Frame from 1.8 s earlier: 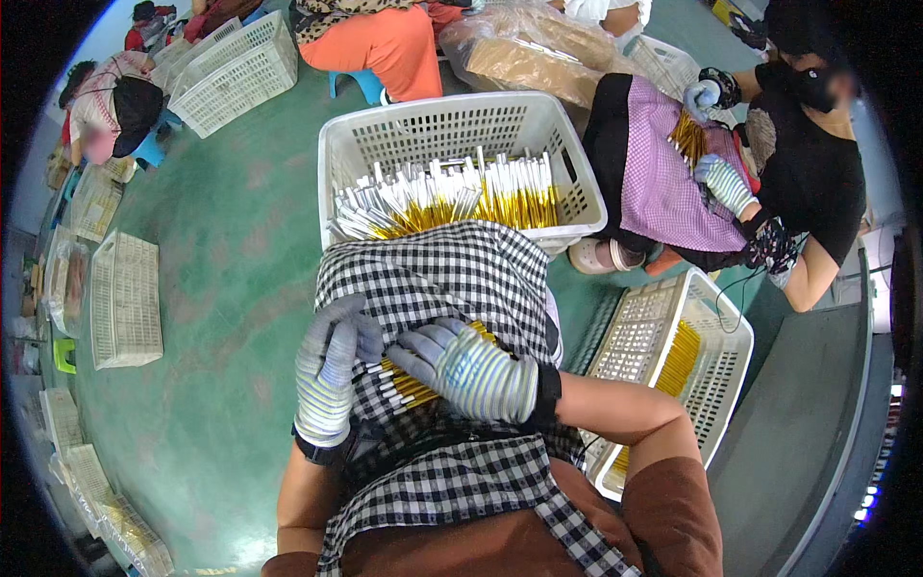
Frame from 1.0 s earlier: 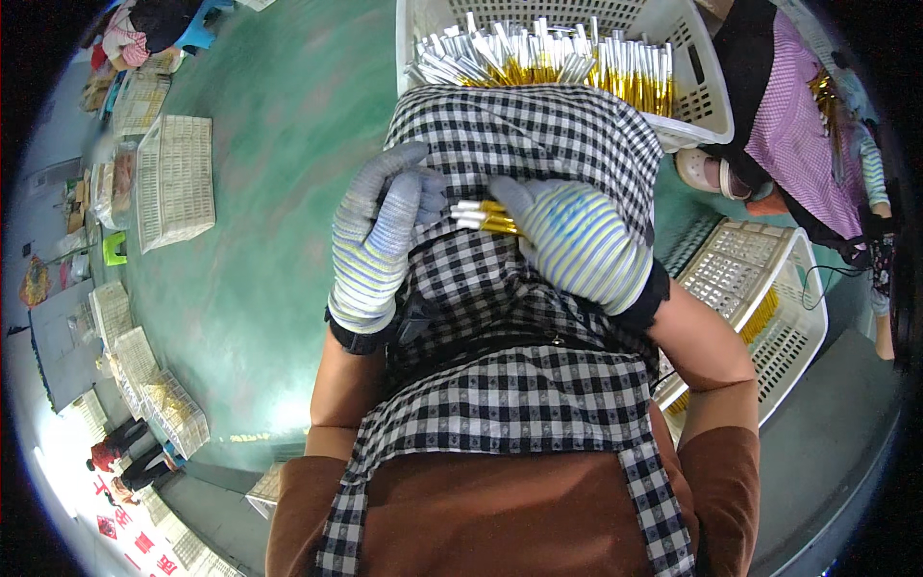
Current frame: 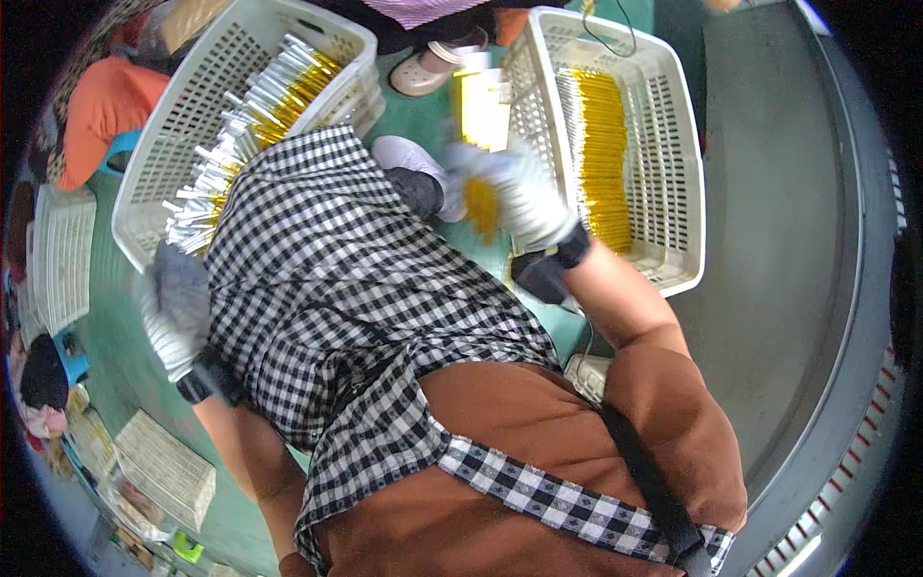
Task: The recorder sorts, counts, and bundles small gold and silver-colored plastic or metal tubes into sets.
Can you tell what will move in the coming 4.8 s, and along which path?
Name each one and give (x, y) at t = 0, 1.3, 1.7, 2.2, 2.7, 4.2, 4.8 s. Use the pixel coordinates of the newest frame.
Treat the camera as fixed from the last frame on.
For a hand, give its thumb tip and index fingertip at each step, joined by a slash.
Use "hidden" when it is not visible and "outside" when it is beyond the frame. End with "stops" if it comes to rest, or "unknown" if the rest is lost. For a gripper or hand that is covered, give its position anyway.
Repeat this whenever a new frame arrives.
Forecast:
bundle of gold white-tipped sticks: (482, 162) (593, 220) (592, 219) (595, 222) (593, 227) hidden hidden
left hand: (146, 271)/(166, 243) (131, 291)/(144, 262) (133, 286)/(141, 266) (132, 291)/(144, 263) (133, 287)/(144, 259) (162, 242)/(180, 214) (148, 278)/(163, 246)
right hand: (453, 148)/(443, 144) (600, 203)/(596, 200) (592, 217)/(596, 192) (602, 223)/(608, 202) (587, 220)/(598, 213) (645, 168)/(648, 164) (295, 99)/(292, 72)

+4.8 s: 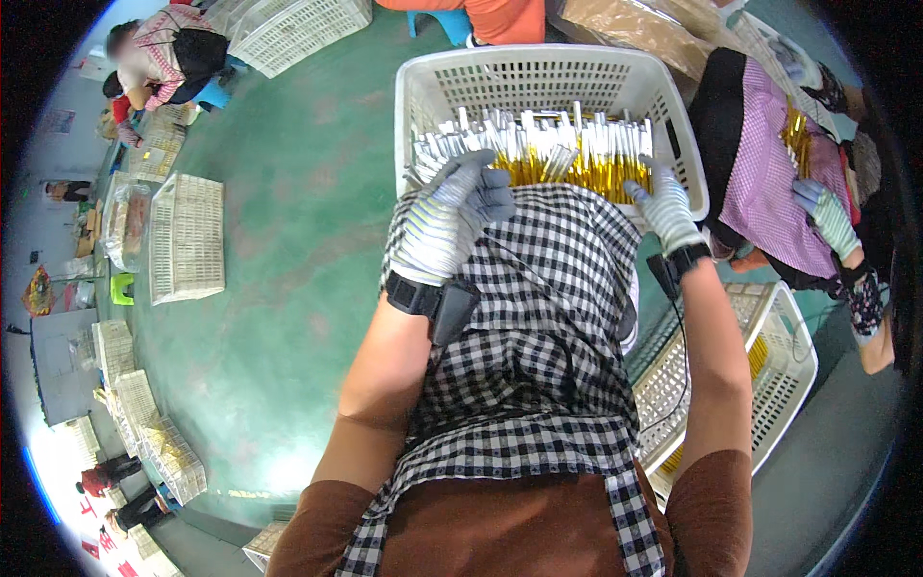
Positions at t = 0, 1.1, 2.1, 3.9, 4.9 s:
bundle of gold and silver tubes: hidden hidden (558, 161) (540, 162) (535, 142)
left hand: (466, 163)/(491, 159) (501, 111)/(487, 100) (557, 163)/(537, 120) (542, 134)/(530, 134) (579, 150)/(552, 143)
right hand: (630, 182)/(641, 160) (612, 166)/(620, 169) (625, 173)/(629, 174) (627, 178)/(632, 181) (625, 186)/(630, 189)

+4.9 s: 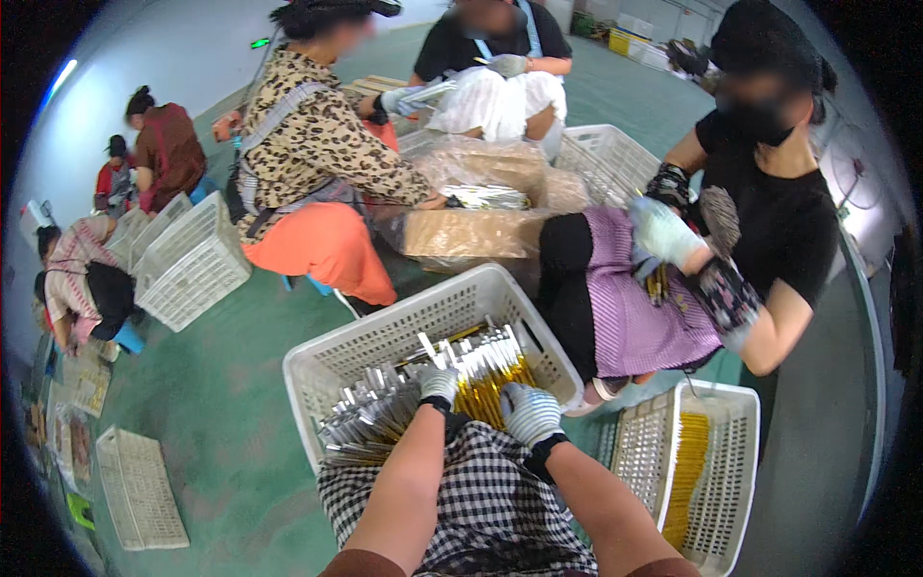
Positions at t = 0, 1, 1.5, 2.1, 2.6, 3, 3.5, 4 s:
bundle of gold and silver tubes: (453, 372) (494, 385) (494, 385) (486, 371) (447, 335) (459, 553) (503, 549) (497, 563)
left hand: (492, 370)/(469, 368) (502, 384)/(475, 375) (501, 385)/(481, 385) (483, 342)/(480, 347) (450, 305)/(449, 302) (480, 560)/(484, 527) (522, 575)/(530, 564) outside/(508, 575)
right hand: (535, 400)/(541, 399) (528, 405)/(534, 403) (531, 406)/(536, 404) (533, 403)/(537, 400) (530, 396)/(536, 395) (531, 391)/(534, 386) (547, 461)/(505, 420) (537, 527)/(486, 522)

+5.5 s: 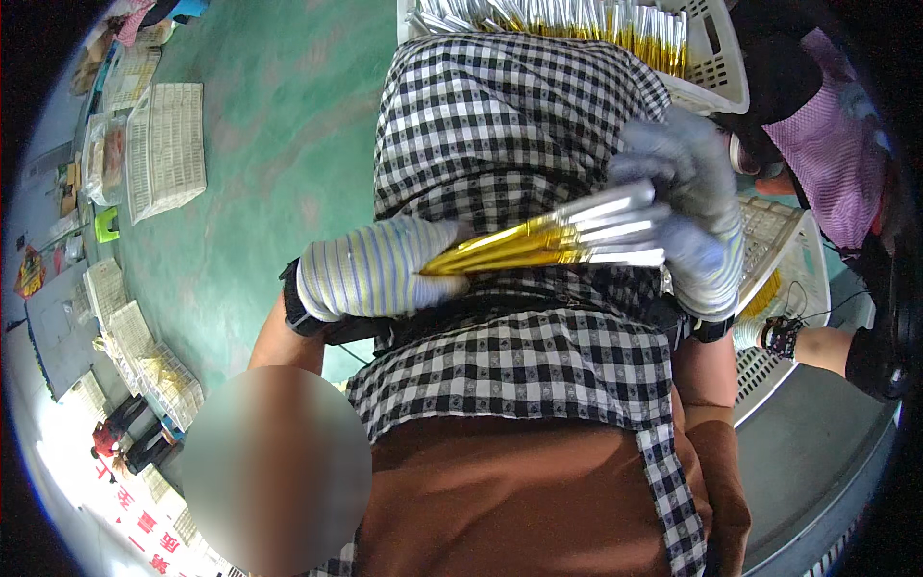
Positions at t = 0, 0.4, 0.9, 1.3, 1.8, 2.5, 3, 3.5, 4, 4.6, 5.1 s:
bundle of gold and silver tubes: (555, 239) (528, 152) (564, 234) (591, 207) (547, 189) (544, 249) (517, 261) (533, 255) (539, 275) (539, 274) (523, 276)
gold white-tipped stick: hidden hidden hidden hidden hidden hidden hidden hidden (551, 188) (528, 178) (519, 186)
left hand: (463, 283)/(469, 239) (467, 266)/(496, 224) (498, 285)/(531, 239) (502, 268)/(529, 213) (494, 263)/(526, 223) (355, 142)/(382, 121) (474, 280)/(491, 243) (492, 294)/(492, 270) (490, 272)/(506, 242) (483, 270)/(496, 240) (441, 289)/(461, 249)
right hand: (665, 245)/(657, 118) (680, 230)/(659, 122) (535, 303)/(501, 220) (518, 266)/(495, 240) (578, 266)/(552, 175) (580, 271)/(587, 217) (561, 275)/(548, 241) (550, 302)/(539, 279) (574, 198)/(548, 157) (578, 201)/(541, 176) (560, 214)/(535, 190)

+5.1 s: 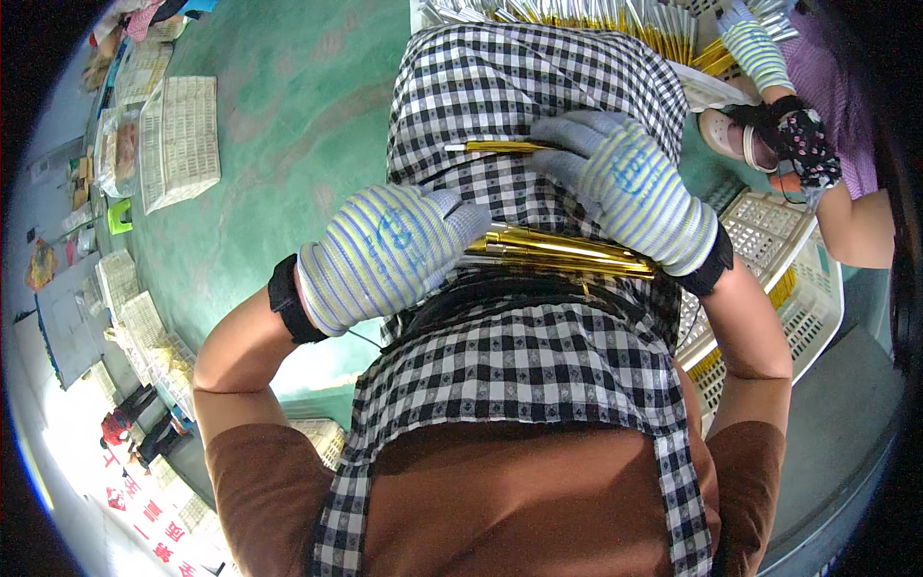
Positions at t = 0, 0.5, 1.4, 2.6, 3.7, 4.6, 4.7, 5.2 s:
bundle of gold and silver tubes: (537, 248) (532, 245) (525, 244) (531, 244) (518, 244) stops
gold white-tipped stick: hidden hidden (539, 262) (535, 145) (539, 147) (539, 147) hidden hidden
gold white-tipped stick: hidden hidden hidden hidden (530, 265) (519, 171) (511, 156) (534, 155)
bunch of short metal tube caps: hidden hidden (442, 251) (427, 257) (467, 307) (418, 259) (408, 264) (420, 265)
left hand: (450, 258)/(471, 217) (469, 261)/(478, 222) (466, 286)/(482, 264) (441, 282)/(429, 263) (468, 349)/(472, 303) (434, 292)/(443, 247) (425, 290)/(434, 252) (427, 233)/(440, 204)
right hand: (572, 181)/(545, 158) (579, 263)/(577, 236) (593, 257)/(577, 226) (564, 146)/(547, 117) (572, 272)/(567, 243) (549, 187)/(539, 156) (547, 178)/(534, 143) (566, 244)/(570, 221)

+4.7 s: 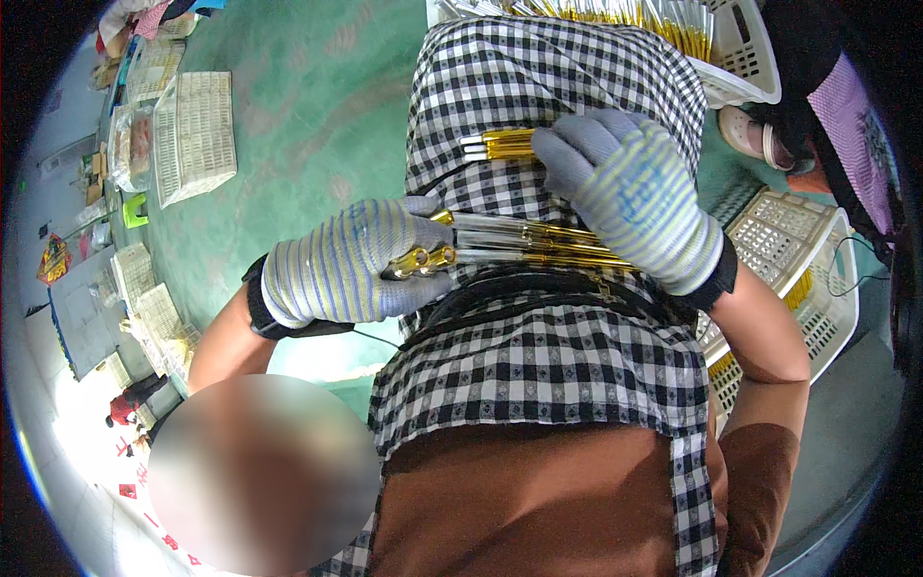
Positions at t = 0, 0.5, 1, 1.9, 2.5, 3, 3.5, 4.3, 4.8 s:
gold white-tipped stick: (528, 153) (550, 152) (550, 152) (550, 152) (550, 152) hidden hidden hidden hidden
gold white-tipped stick: hidden hidden (548, 244) (558, 168) (558, 168) (558, 168) hidden hidden hidden
gold white-tipped stick: hidden hidden hidden (547, 239) (546, 232) (648, 184) (531, 166) (573, 163) (573, 163)
gold white-tipped stick: hidden hidden hidden (539, 256) (539, 256) (539, 256) (539, 256) (562, 237) (611, 215)
bunch of short metal tube caps: (424, 260) (436, 262) (475, 308) (422, 256) (474, 295) (362, 209) (421, 265) (490, 291) (447, 203)
left hand: (441, 286)/(451, 248) (444, 230)/(457, 202) (461, 291)/(470, 272) (424, 261)/(441, 220) (458, 292)/(481, 261) (376, 275)/(393, 238) (446, 296)/(453, 276) (475, 271)/(479, 252) (419, 211)/(436, 164)
right hand: (563, 176)/(551, 141) (582, 242)/(585, 218) (585, 262)/(585, 230) (583, 244)/(584, 221) (564, 249)/(563, 221) (652, 205)/(647, 178) (555, 175)/(538, 144) (597, 252)/(594, 227) (637, 234)/(625, 206)

